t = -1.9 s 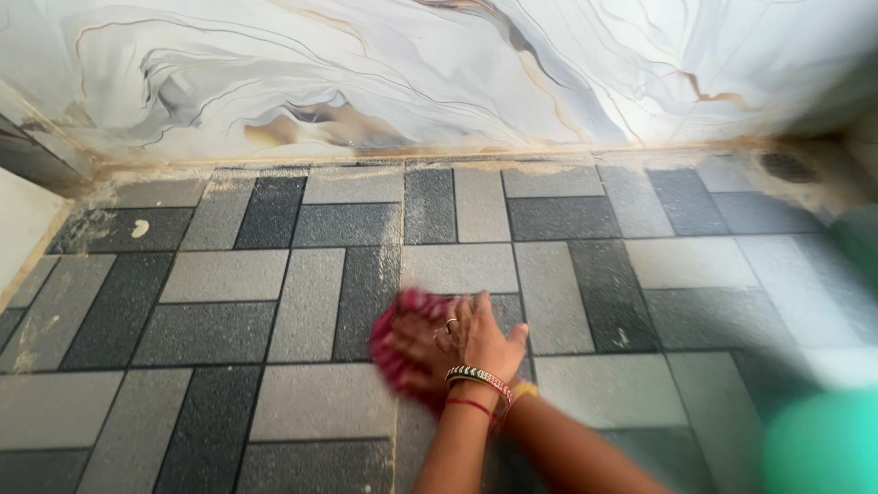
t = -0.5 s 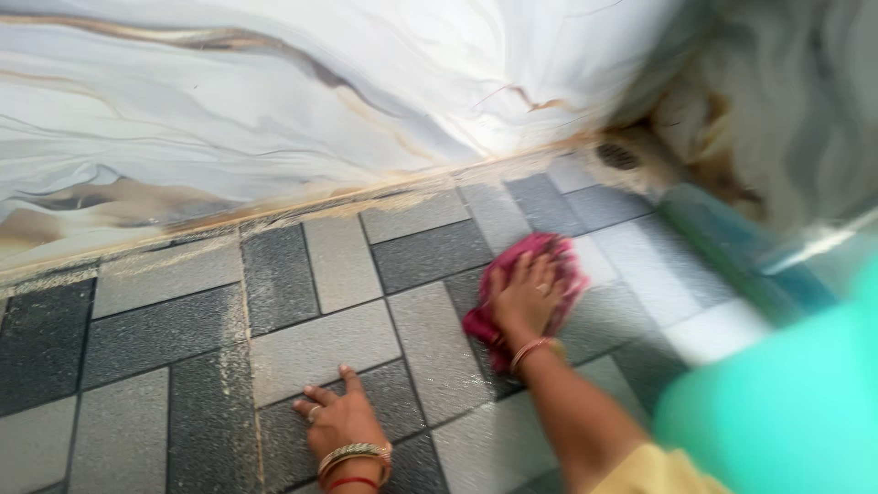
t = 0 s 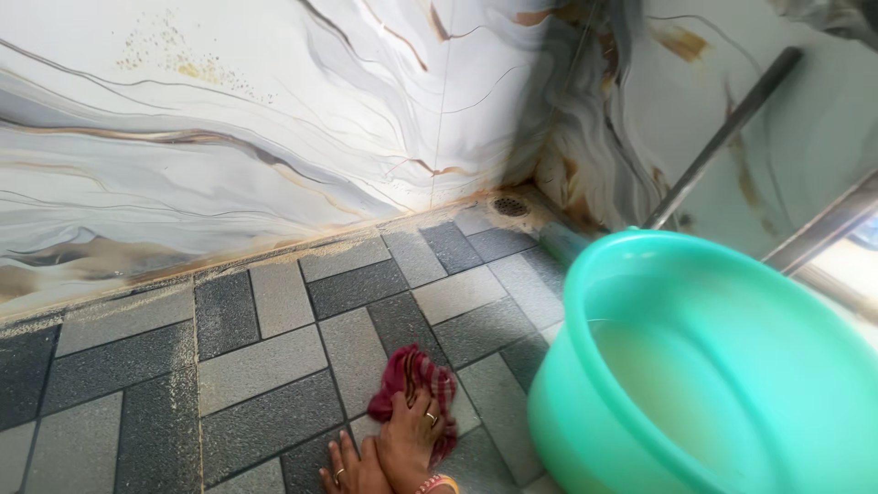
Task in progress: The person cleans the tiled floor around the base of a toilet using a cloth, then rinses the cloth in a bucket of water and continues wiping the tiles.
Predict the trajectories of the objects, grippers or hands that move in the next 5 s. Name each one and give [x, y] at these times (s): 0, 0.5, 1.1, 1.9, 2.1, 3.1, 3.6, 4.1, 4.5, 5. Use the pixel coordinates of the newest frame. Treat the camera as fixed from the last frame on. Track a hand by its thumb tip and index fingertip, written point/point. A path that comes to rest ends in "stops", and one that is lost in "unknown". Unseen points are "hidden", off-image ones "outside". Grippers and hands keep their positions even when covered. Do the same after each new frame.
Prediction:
red checked cloth: [414, 394] [429, 214] [647, 376] [699, 269] [693, 290] [675, 312] [668, 322] [685, 295] [702, 268] [730, 224]
left hand: [402, 459]/[365, 431] [482, 279]/[429, 247] [660, 325]/[644, 303] [646, 311]/[625, 299] [642, 332]/[619, 324] [648, 347]/[615, 336] [655, 340]/[615, 331] [660, 336]/[616, 329] [668, 316]/[617, 316] [612, 232]/[643, 276]
right hand: [384, 416]/[396, 394] [427, 225]/[444, 205] [618, 335]/[610, 333] [707, 242]/[679, 231] [700, 278]/[667, 264] [584, 339]/[583, 343] [637, 292]/[642, 294] [534, 390]/[535, 382] [586, 365]/[578, 362] [773, 185]/[781, 173]

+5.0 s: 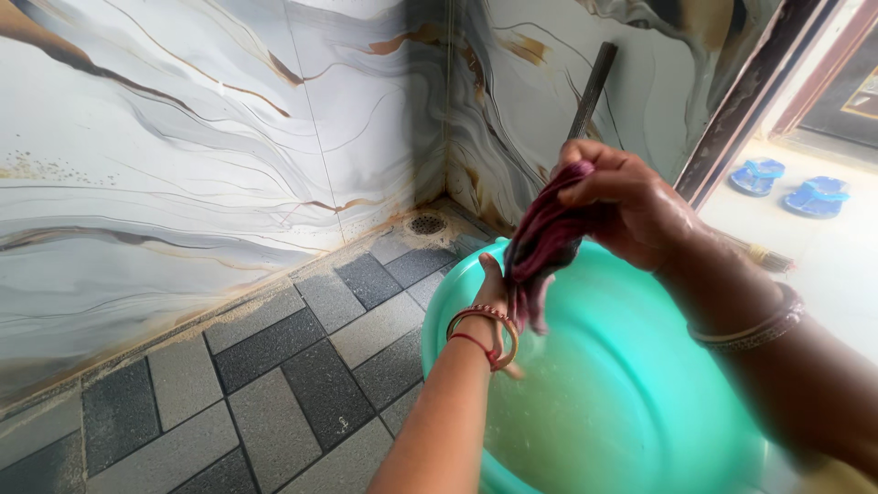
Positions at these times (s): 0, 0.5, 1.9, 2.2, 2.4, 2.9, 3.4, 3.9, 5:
red checked cloth: [546, 240] [497, 281] [538, 255] [329, 359] [189, 426] [155, 465] outside outside outside
left hand: [482, 253]/[528, 286] [476, 250]/[518, 260] [556, 243]/[541, 298] [287, 318]/[340, 354] [133, 410]/[199, 407] [157, 490]/[139, 475] outside outside outside
right hand: [571, 197]/[576, 184] [487, 326]/[496, 304] [542, 197]/[543, 233] [311, 330]/[310, 321] [181, 387]/[187, 367] [91, 446]/[113, 431] outside outside outside

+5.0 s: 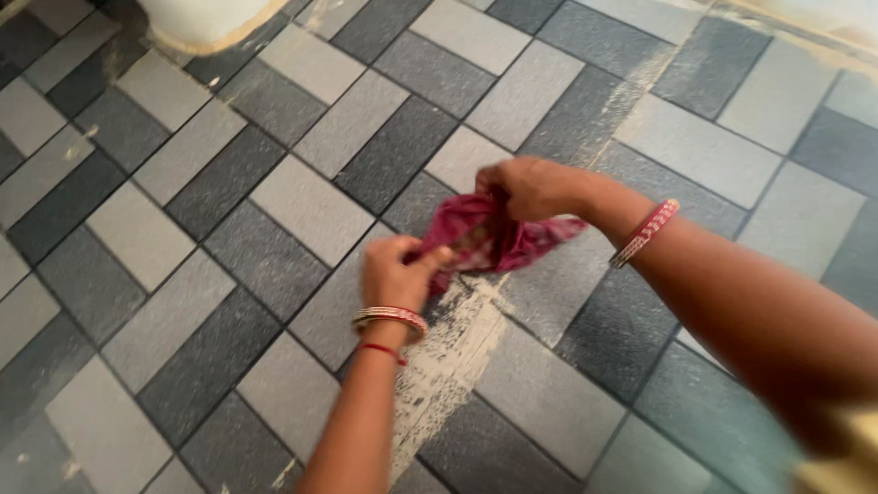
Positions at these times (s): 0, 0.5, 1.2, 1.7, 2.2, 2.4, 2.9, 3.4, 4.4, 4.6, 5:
red checked cloth: [487, 236] [343, 281] [290, 306] [169, 380] [189, 388] [192, 388] [149, 368] [120, 329] outside outside [168, 351]
left hand: [443, 250]/[423, 251] [387, 364]/[344, 331] [329, 400]/[250, 404] [327, 402]/[257, 411] [264, 403]/[222, 407] [222, 335]/[163, 360] [171, 342]/[134, 317] [129, 304]/[97, 280] outside outside [191, 366]/[153, 340]
right hand: [499, 214]/[489, 202] [410, 244]/[392, 217] [247, 357]/[229, 309] [154, 413]/[137, 379] [252, 293]/[247, 252] [251, 295]/[249, 254] [253, 294]/[249, 254] [260, 291]/[252, 253] [272, 284]/[269, 245] [267, 285]/[262, 246] [256, 292]/[254, 252]

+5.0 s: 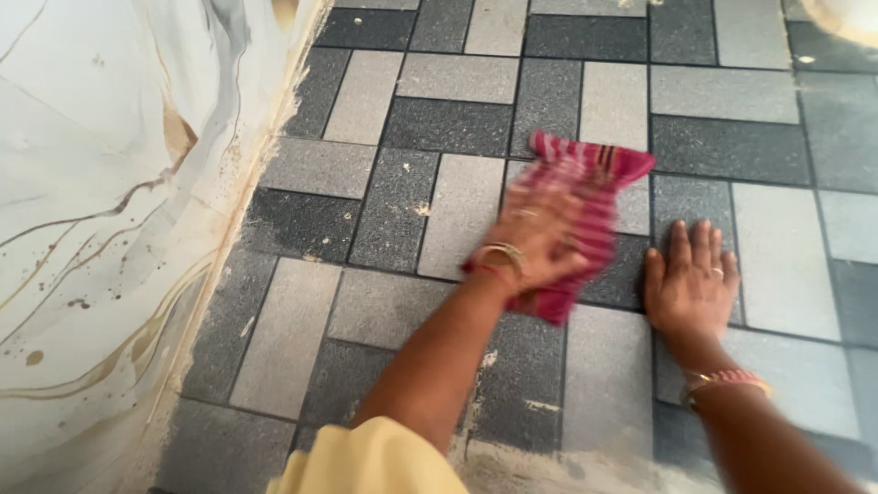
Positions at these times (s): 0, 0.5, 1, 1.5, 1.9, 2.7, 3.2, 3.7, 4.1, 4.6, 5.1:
red checked cloth: [565, 220] [585, 263] [458, 337] [439, 345] [299, 263] [255, 341] [229, 447] [324, 352] [519, 344] [644, 313] outside
left hand: [570, 251]/[560, 199] [652, 304]/[624, 242] [471, 340]/[437, 303] [483, 359]/[477, 297] [331, 218]/[274, 208] [277, 324]/[212, 319] [274, 402]/[203, 413] [374, 335]/[322, 296] [588, 384]/[555, 301] [700, 337]/[658, 263] outside
right hand: [652, 254]/[683, 224] [679, 245]/[668, 227] [488, 330]/[503, 282] [497, 324]/[501, 282] [517, 321]/[537, 292] [517, 315]/[544, 284] [517, 314]/[543, 282] [524, 318]/[546, 286] [614, 431]/[636, 401] outside outside

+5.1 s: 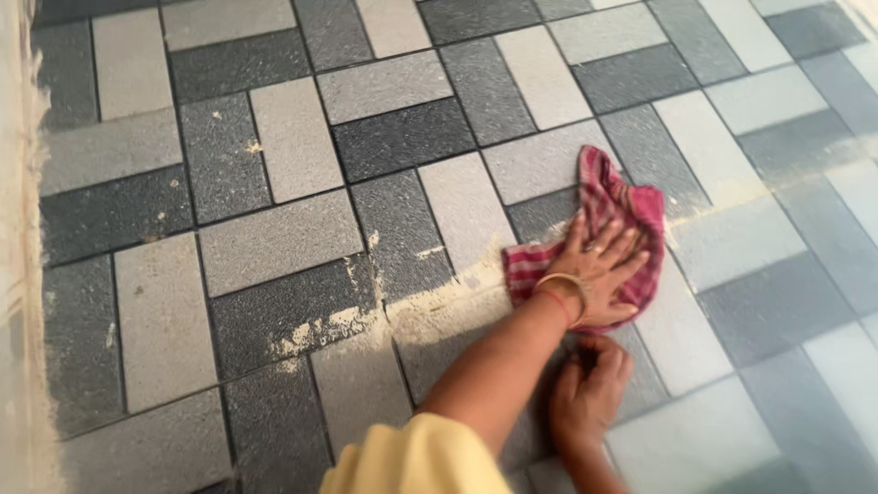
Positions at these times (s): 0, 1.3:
red checked cloth: [597, 247] [156, 493]
left hand: [630, 306]/[640, 248] [189, 444]/[95, 493]
right hand: [573, 358]/[583, 340] [481, 462]/[482, 419]

